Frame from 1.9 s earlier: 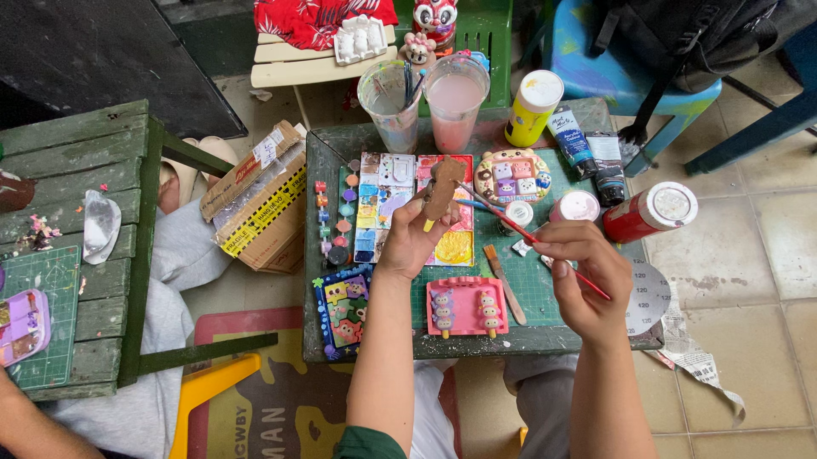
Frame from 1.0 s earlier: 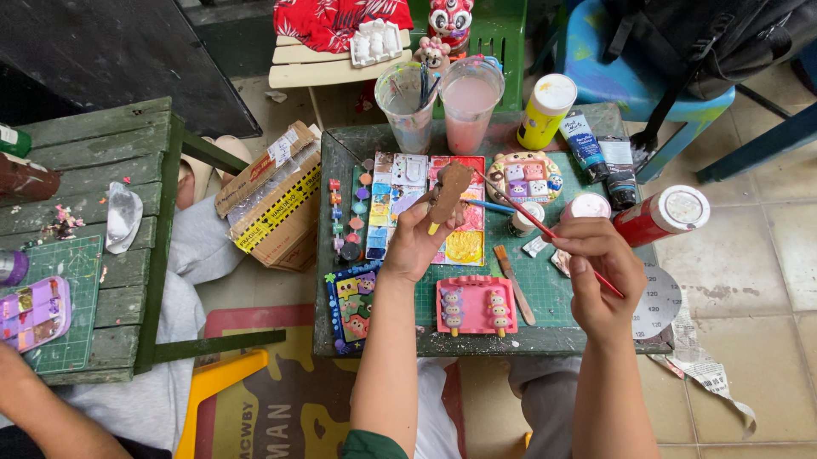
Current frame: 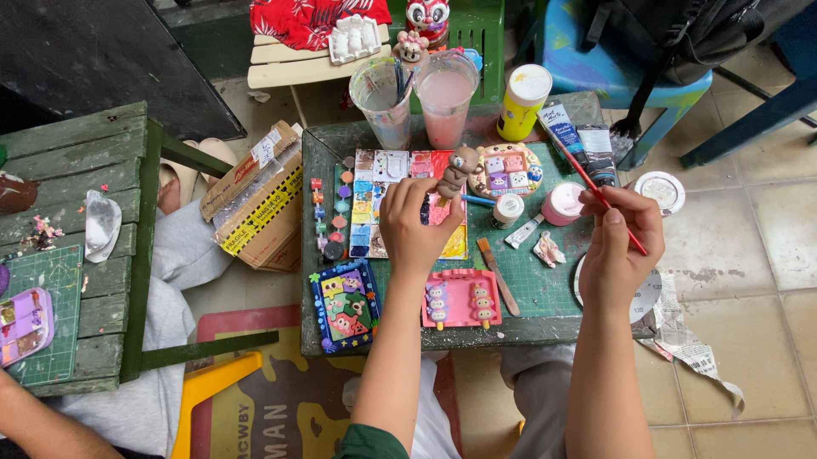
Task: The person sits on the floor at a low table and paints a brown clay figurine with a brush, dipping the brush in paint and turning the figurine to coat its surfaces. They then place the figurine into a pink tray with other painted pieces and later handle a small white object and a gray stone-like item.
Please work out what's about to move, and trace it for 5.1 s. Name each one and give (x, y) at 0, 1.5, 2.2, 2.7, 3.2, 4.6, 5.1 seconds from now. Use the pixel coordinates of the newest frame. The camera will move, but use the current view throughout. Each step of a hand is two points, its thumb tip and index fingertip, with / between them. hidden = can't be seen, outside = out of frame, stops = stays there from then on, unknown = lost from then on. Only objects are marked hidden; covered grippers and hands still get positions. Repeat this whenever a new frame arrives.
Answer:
brown clay bear figurine: (456, 173) (449, 188) (447, 187) (431, 179) (455, 187) (485, 181) (476, 198)
red-handled paintbrush: (592, 187) (555, 237) (547, 233) (590, 184) (545, 178) (568, 162) (543, 159)
left hand: (454, 195)/(435, 186) (444, 205)/(423, 194) (443, 204)/(420, 195) (430, 199)/(407, 190) (460, 211)/(430, 200) (485, 226)/(442, 172) (480, 230)/(458, 172)
right hand: (613, 211)/(614, 194) (574, 246)/(575, 242) (563, 246)/(568, 241) (602, 217)/(590, 202) (452, 223)/(511, 218) (472, 211)/(528, 198) (474, 228)/(518, 204)

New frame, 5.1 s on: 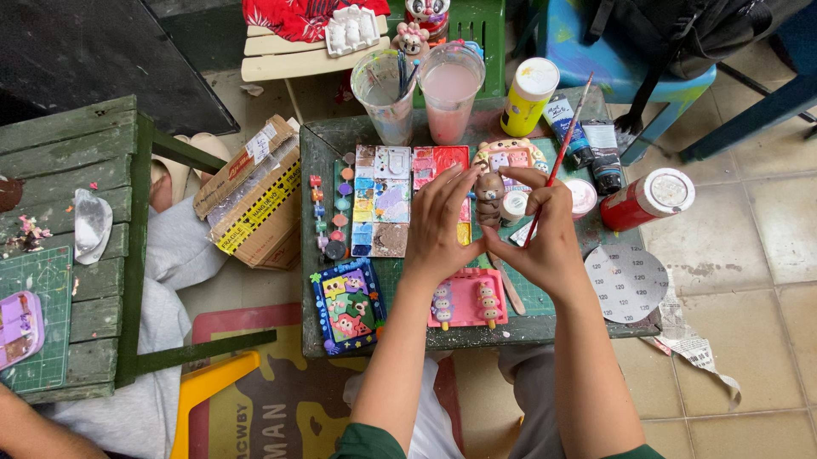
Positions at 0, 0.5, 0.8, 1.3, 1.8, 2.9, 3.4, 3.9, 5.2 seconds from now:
brown clay bear figurine: (489, 199) (477, 195) (391, 174) (383, 181) (386, 184) (390, 182) (392, 182) (396, 181) (399, 178)
red-handled paintbrush: (559, 159) (563, 161) (576, 155) (486, 197) (487, 197) (494, 200) (491, 201) (491, 199) (496, 205)
left hand: (491, 231)/(471, 173) (487, 220)/(460, 172) (409, 194)/(361, 159) (400, 204)/(356, 166) (402, 205)/(362, 168) (406, 205)/(366, 165) (408, 204)/(369, 165) (411, 202)/(373, 165) (415, 202)/(377, 162)
right hand: (486, 230)/(533, 206) (493, 223)/(539, 208) (612, 186)/(586, 165) (494, 201)/(492, 198) (485, 202)/(488, 197) (493, 204)/(495, 203) (490, 207)/(491, 203) (490, 203)/(492, 201) (494, 210)/(492, 205)

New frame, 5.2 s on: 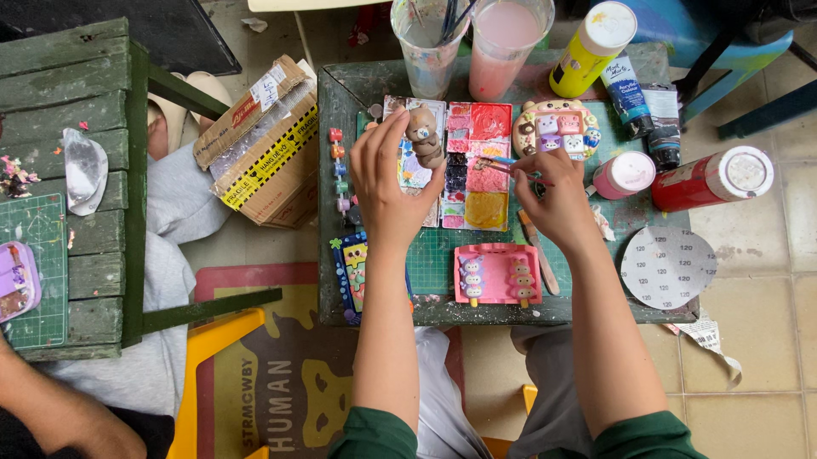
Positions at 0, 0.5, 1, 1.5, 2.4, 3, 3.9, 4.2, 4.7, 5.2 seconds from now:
brown clay bear figurine: (425, 138) (428, 137) (430, 138) (431, 138) (435, 136) (454, 136) (492, 147) stops
red-handled paintbrush: (520, 173) (519, 177) (518, 180) (522, 176) (519, 177) (628, 169) (581, 204) stops
left hand: (438, 165)/(404, 117) (441, 164)/(407, 116) (442, 164)/(408, 116) (443, 163)/(411, 116) (446, 162)/(415, 115) (463, 163)/(430, 112) (495, 174)/(476, 122) stops
right hand: (517, 180)/(516, 173) (516, 188)/(515, 179) (517, 187)/(516, 180) (520, 182)/(519, 180) (517, 180)/(517, 180) (651, 177)/(648, 165) (587, 208)/(590, 203) (589, 207)/(591, 199) (592, 206)/(595, 201) (586, 207)/(590, 201)

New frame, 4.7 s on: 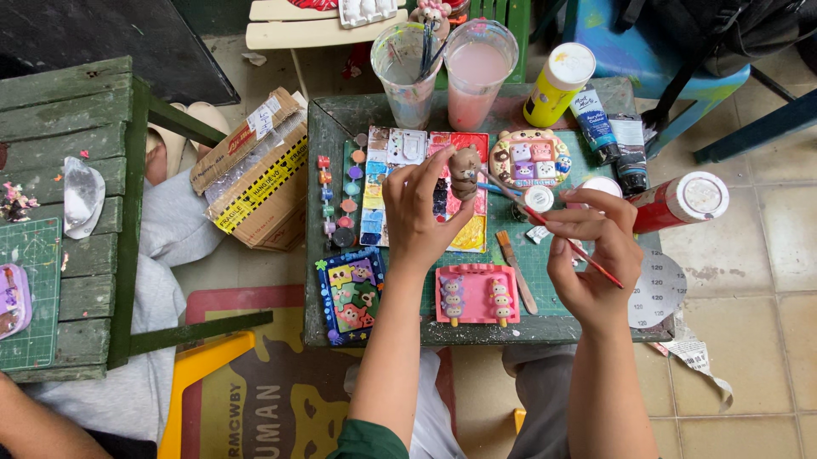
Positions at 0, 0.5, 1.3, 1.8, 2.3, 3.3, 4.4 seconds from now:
brown clay bear figurine: (465, 173) (464, 175) (466, 177) (464, 177) (412, 163) stops
red-handled paintbrush: (549, 227) (544, 229) (546, 228) (552, 236) (498, 209) (541, 193) (504, 200)
left hand: (471, 199)/(446, 152) (469, 198)/(445, 155) (469, 198)/(448, 160) (469, 196)/(444, 159) (432, 185)/(373, 143) stops
right hand: (556, 232)/(558, 227) (550, 233)/(552, 228) (552, 237)/(553, 232) (560, 242)/(561, 234) (504, 221)/(502, 213) (567, 190)/(560, 194) (505, 210)/(507, 208)

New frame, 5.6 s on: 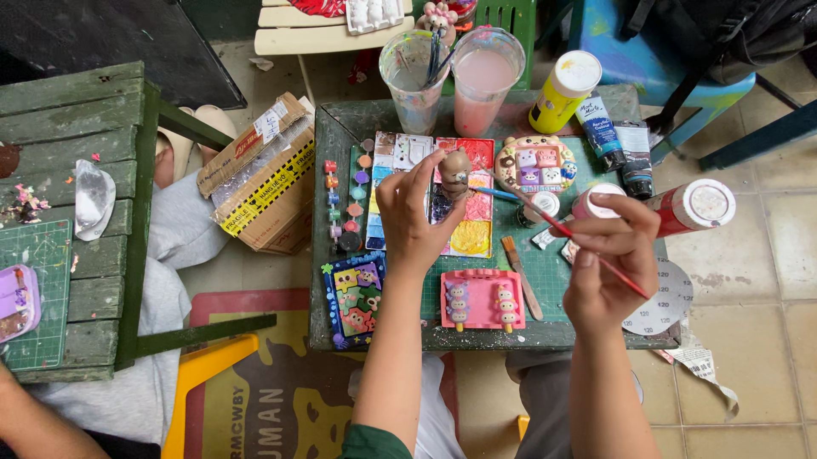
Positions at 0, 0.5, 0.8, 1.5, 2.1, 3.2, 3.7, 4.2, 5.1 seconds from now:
red-handled paintbrush: (568, 235) (522, 240) (529, 233) (532, 235) (520, 238) (546, 225) (542, 239) (529, 237) (555, 231)
right hand: (583, 246)/(585, 242) (537, 251)/(547, 253) (535, 250)/(542, 251) (541, 248)/(546, 249) (533, 249)/(538, 247) (554, 233)/(558, 231) (549, 243)/(553, 246) (539, 248)/(540, 246) (572, 238)/(569, 234)

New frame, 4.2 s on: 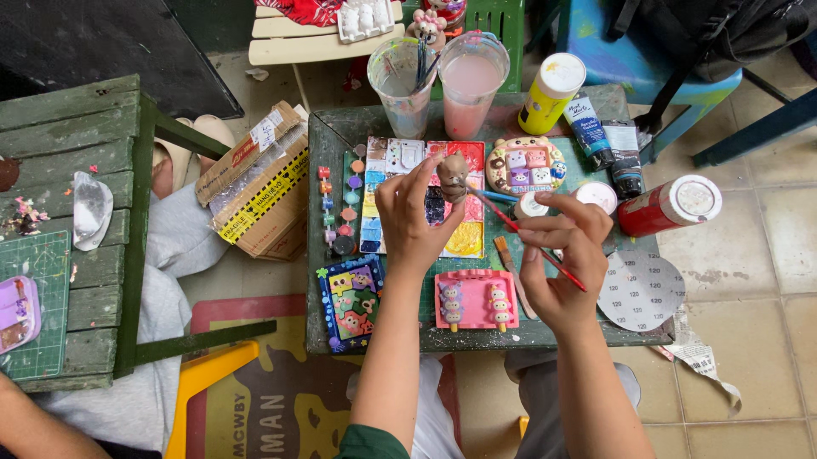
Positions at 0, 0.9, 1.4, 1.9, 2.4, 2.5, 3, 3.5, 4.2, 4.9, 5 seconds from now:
red-handled paintbrush: (521, 231) (547, 224) (555, 220) (548, 223) (505, 238) (500, 236) (500, 235) (517, 235) (537, 223) (538, 215) (536, 210)
right hand: (531, 242)/(532, 239) (563, 230)/(561, 227) (568, 230)/(566, 224) (564, 231)/(563, 228) (510, 247)/(512, 245) (505, 244)/(506, 243) (506, 244)/(506, 242) (525, 246)/(529, 244) (543, 231)/(547, 230) (550, 225)/(553, 222) (550, 223)/(554, 220)

